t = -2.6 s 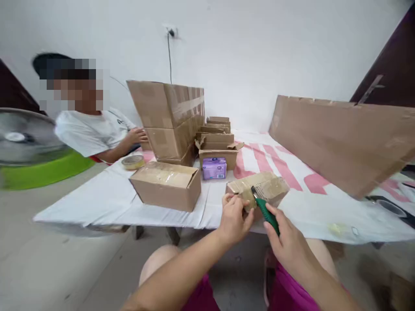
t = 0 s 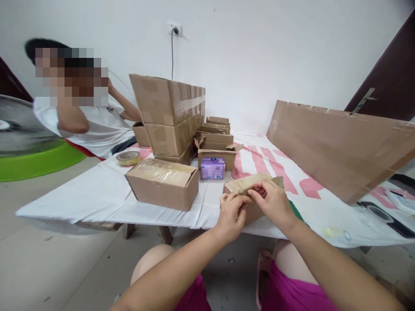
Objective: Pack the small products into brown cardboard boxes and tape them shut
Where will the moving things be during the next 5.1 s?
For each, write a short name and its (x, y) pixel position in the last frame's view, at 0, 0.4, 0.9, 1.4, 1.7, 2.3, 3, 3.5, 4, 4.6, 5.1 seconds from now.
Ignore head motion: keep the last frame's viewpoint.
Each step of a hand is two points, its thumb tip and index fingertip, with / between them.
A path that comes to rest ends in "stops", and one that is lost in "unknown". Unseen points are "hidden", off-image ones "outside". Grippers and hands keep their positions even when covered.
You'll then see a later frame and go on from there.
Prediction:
strip of clear tape: hidden hidden hidden hidden hidden hidden (255, 189) (257, 190) (257, 191) (265, 191) (267, 204)
right hand: (251, 190)/(252, 189) (256, 191)/(254, 190) (257, 190)/(256, 194) (259, 192)/(259, 195) (257, 188)/(257, 193) (259, 187)/(259, 193) (261, 191)/(261, 194) (262, 191)/(261, 197) (260, 196)/(262, 199) (267, 195)/(270, 198) (269, 206)/(272, 212)

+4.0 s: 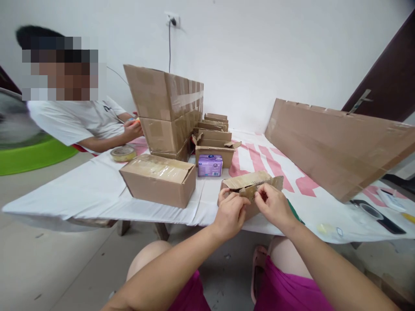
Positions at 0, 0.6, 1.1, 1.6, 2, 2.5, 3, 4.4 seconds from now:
strip of clear tape: (255, 188) (262, 189) (265, 201) (321, 206) (329, 226) (321, 228) (324, 228) hidden
left hand: (241, 207)/(249, 207) (241, 206)/(248, 205) (247, 208)/(248, 207) (245, 204)/(247, 205) (247, 205)/(248, 206) (245, 205)/(248, 207) (233, 197)/(236, 182) (247, 221)/(247, 210)
right hand: (258, 194)/(259, 197) (265, 193)/(268, 196) (267, 204)/(269, 209) (327, 208)/(331, 211) (336, 234)/(333, 231) (325, 234)/(319, 227) (327, 230)/(320, 223) (242, 191)/(240, 171)

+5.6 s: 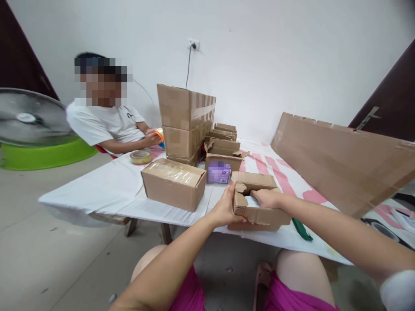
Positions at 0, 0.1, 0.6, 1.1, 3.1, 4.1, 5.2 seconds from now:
small brown cardboard box: (257, 204) (258, 202) (244, 187) (238, 178) (238, 174) (230, 175) (224, 158)
pink wet wipes pack: (252, 201) (252, 199) (258, 169) (267, 215) (245, 201) (233, 198) (224, 177)
left hand: (246, 223)/(234, 179) (245, 222)/(232, 178) (231, 202)/(217, 168) (232, 198)/(239, 188) (235, 214)/(227, 191) (229, 208)/(237, 195) (222, 181)/(225, 173)
right hand: (255, 210)/(249, 199) (256, 209)/(248, 196) (264, 176)/(267, 162) (275, 218)/(276, 206) (256, 203)/(257, 195) (245, 208)/(245, 196) (244, 213)/(242, 208)

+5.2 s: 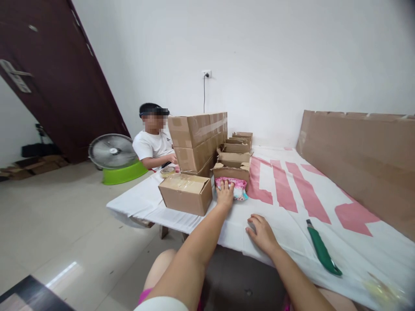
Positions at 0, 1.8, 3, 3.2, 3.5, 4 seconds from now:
green utility knife: (322, 248) (322, 248) (322, 248) (322, 248) (313, 232) (314, 208)
taped brown cardboard box: (185, 194) (187, 194) (252, 219) (251, 219) stops
pink wet wipes pack: (232, 188) (227, 181) stops
left hand: (229, 192)/(232, 184) (162, 180)/(163, 178) (217, 201)/(223, 196) (212, 200)/(221, 194) (218, 201)/(219, 196) (219, 202)/(220, 197)
right hand: (249, 227)/(248, 222) (248, 228)/(246, 223) (284, 222)/(282, 217) (280, 222)/(279, 216) (297, 227)/(300, 226) (310, 214)/(310, 206)

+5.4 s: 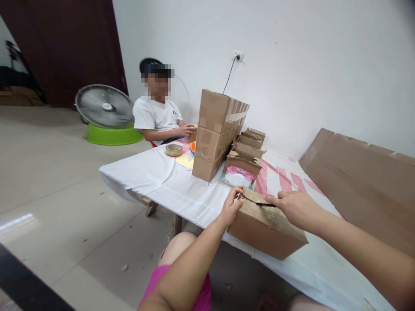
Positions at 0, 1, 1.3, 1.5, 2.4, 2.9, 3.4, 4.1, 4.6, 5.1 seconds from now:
green utility knife: (271, 205) (316, 223) (333, 256) (327, 263) (347, 273) stops
taped brown cardboard box: (266, 225) (267, 225) (268, 224) (270, 225) (270, 224) (271, 225) (272, 224) (273, 225) (267, 209) (247, 189)
white plastic packet: hidden hidden hidden hidden (274, 216) (269, 214) (269, 214) (270, 219) (317, 184) (302, 245)
left hand: (243, 200)/(244, 195) (242, 201)/(243, 194) (244, 198)/(245, 194) (245, 197)/(248, 194) (259, 227)/(254, 196) (254, 234)/(252, 191) (245, 243)/(246, 189) (247, 238)/(246, 189) (245, 222)/(242, 184) (229, 194)/(222, 180)
right hand: (288, 204)/(266, 200) (331, 216)/(318, 207) (328, 257)/(318, 247) (325, 262)/(314, 251) (296, 254)/(295, 257) (281, 218)/(277, 209) (277, 226)/(277, 211) (276, 228)/(273, 217) (327, 188)/(328, 186) (314, 241)/(313, 241)

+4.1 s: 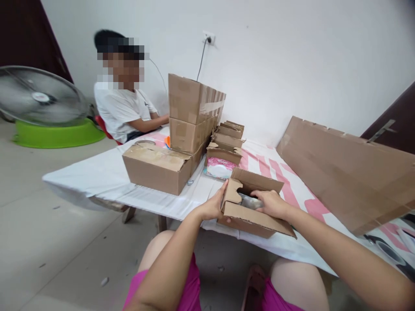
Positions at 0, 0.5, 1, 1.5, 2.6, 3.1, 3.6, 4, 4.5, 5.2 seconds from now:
taped brown cardboard box: (253, 207) (247, 194) (228, 178) (232, 177) (232, 177) (232, 177) (232, 177) (232, 177) (232, 177) (219, 171)
white plastic packet: (251, 202) (287, 166) (279, 220) (278, 224) (286, 201) (258, 207) (243, 204) (241, 202) (227, 197) (213, 191)
left hand: (231, 223)/(227, 178) (228, 209)/(223, 174) (211, 186)/(203, 173) (231, 205)/(232, 202) (271, 211)/(268, 196) (241, 218)/(237, 205) (228, 212)/(222, 197) (228, 208)/(221, 196) (215, 202)/(208, 194) (202, 195)/(196, 184)
right hand: (256, 210)/(254, 200) (295, 168)/(296, 166) (288, 214)/(287, 214) (299, 235)/(301, 228) (300, 205)/(294, 205) (272, 212)/(268, 211) (253, 216)/(254, 211) (251, 217)/(253, 209) (249, 215)/(253, 204) (225, 209)/(233, 193)

